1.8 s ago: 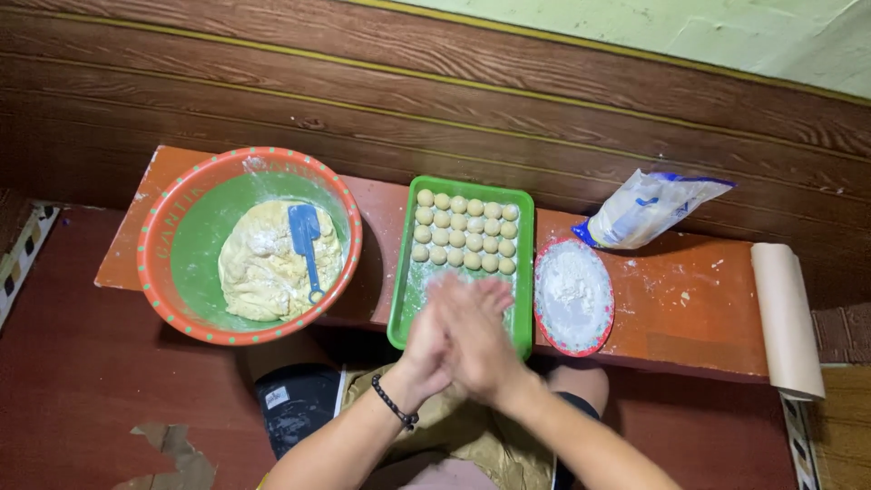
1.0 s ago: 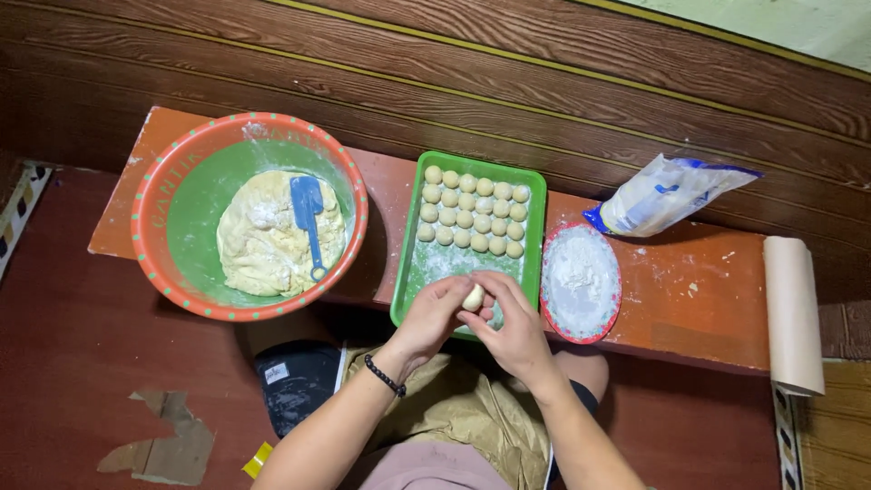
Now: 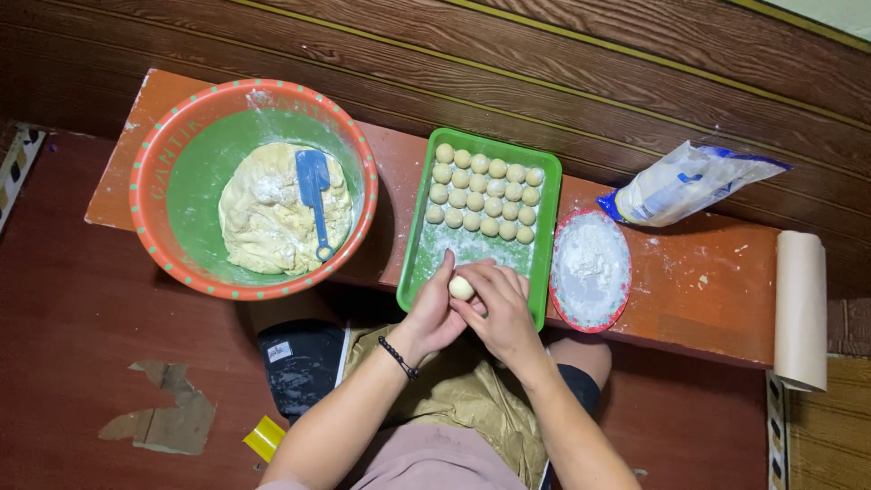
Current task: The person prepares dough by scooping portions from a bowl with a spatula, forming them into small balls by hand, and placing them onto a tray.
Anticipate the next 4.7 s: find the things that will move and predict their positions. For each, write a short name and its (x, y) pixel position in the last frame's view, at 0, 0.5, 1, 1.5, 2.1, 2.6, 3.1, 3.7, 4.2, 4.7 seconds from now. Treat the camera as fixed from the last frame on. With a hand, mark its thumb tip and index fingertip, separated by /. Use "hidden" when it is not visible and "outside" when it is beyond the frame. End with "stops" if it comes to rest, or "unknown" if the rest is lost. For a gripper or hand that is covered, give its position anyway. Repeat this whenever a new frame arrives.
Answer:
small round dough ball: (461, 287) (437, 237) (432, 231) stops
left hand: (452, 251)/(490, 263) (406, 256)/(404, 252) (412, 260)/(406, 242) (412, 259)/(407, 243) (405, 253)/(405, 246) (489, 257)/(515, 231) (495, 264)/(505, 247) (496, 263)/(499, 211) (239, 186)/(236, 182) (260, 222)/(242, 209)
right hand: (449, 301)/(458, 269) (432, 248)/(436, 225) (421, 241)/(439, 225) (422, 244)/(436, 228) (446, 257)/(457, 235) (525, 243)/(507, 230) (533, 244)/(518, 236) (514, 243)/(494, 191) (335, 221)/(311, 202) (307, 222)/(313, 217)

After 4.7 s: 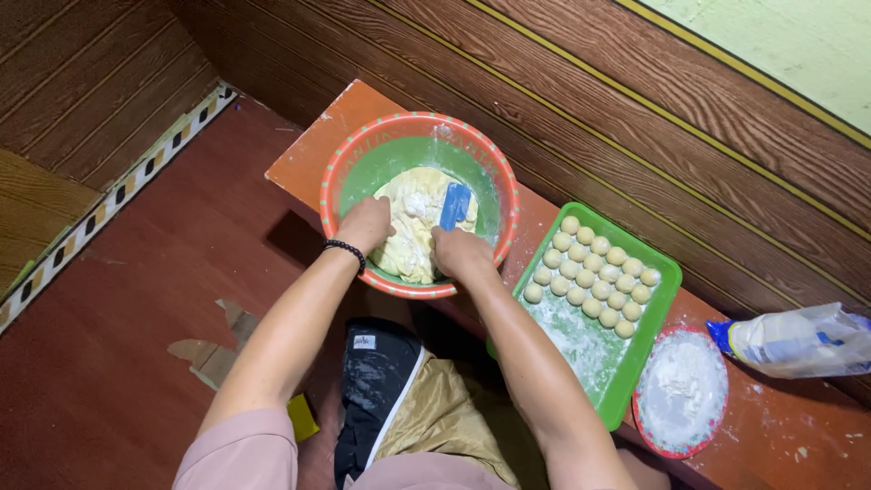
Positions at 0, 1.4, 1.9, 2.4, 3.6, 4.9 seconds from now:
blue spatula: (450, 222) (426, 209) (417, 218) (401, 228) (393, 246) (401, 260)
left hand: (392, 229)/(381, 213) (378, 214)/(383, 207) (377, 217)/(377, 213) (373, 211)/(373, 216) (367, 201)/(368, 201) (488, 264)/(490, 248)
right hand: (436, 245)/(439, 242) (436, 220)/(432, 222) (428, 230)/(431, 233) (408, 243)/(413, 250) (401, 259)/(408, 261) (497, 272)/(494, 259)

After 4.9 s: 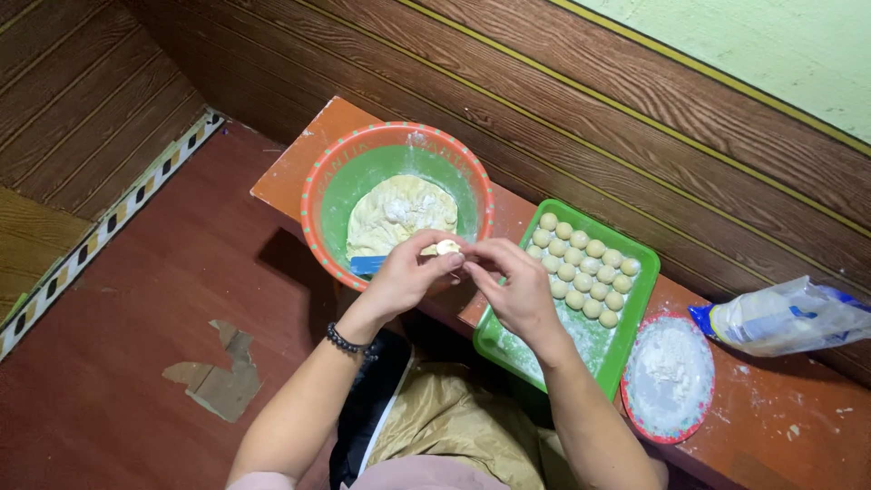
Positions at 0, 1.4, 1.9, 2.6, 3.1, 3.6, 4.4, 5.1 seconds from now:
small soft piece of dough: (448, 249) (555, 319) (578, 336) (607, 356) (593, 350) (595, 345) (575, 398) (619, 343)
left hand: (459, 255)/(462, 240) (558, 286)/(563, 289) (616, 327)/(648, 326) (613, 362)/(616, 344) (599, 367)/(598, 347) (589, 358)/(587, 342) (586, 408)/(584, 389) (624, 359)/(616, 330)
right hand: (466, 260)/(462, 247) (581, 307)/(586, 274) (618, 403)/(639, 335) (654, 339)/(649, 311) (604, 348)/(605, 336) (605, 348)/(608, 329) (587, 401)/(579, 400) (642, 334)/(636, 334)

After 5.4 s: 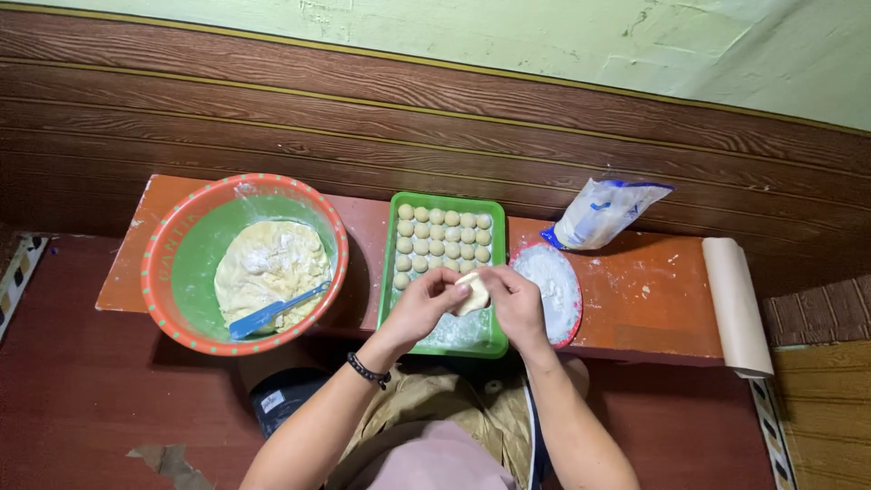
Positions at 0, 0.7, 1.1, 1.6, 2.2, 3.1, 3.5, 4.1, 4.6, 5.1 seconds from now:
small soft piece of dough: (471, 293) (474, 236) (472, 230) (470, 269) (467, 297) (462, 284) (459, 277) (451, 292) (452, 283) (458, 281)
left hand: (469, 285)/(468, 279) (477, 240)/(471, 232) (467, 221)/(464, 223) (474, 271)/(470, 265) (468, 279)/(466, 272) (468, 287)/(463, 273) (460, 263)/(458, 260) (453, 281)/(450, 267) (453, 279)/(448, 267) (457, 289)/(454, 280)
right hand: (477, 271)/(474, 268) (489, 219)/(483, 216) (482, 236)/(485, 216) (483, 257)/(479, 247) (475, 288)/(475, 270) (469, 278)/(470, 262) (463, 265)/(465, 255) (461, 278)/(457, 271) (458, 280)/(458, 270) (463, 279)/(462, 261)

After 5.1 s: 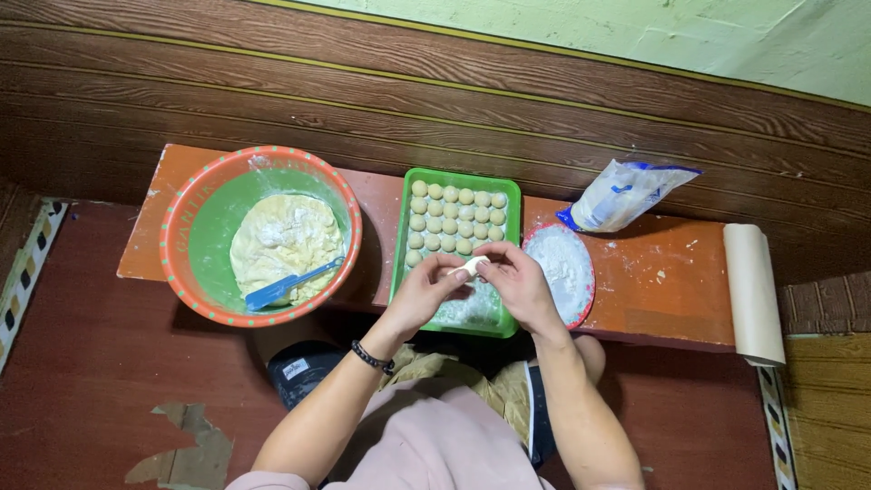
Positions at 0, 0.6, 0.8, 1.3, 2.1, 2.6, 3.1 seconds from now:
left hand: (470, 277)/(467, 266) (484, 285)/(486, 294) (484, 291)/(486, 302) (482, 285)/(493, 289) (475, 284)/(469, 274) (478, 285)/(474, 280) (468, 268)/(470, 279)
right hand: (477, 266)/(476, 248) (476, 268)/(466, 255) (479, 263)/(469, 257) (499, 250)/(471, 257) (477, 265)/(471, 256) stops

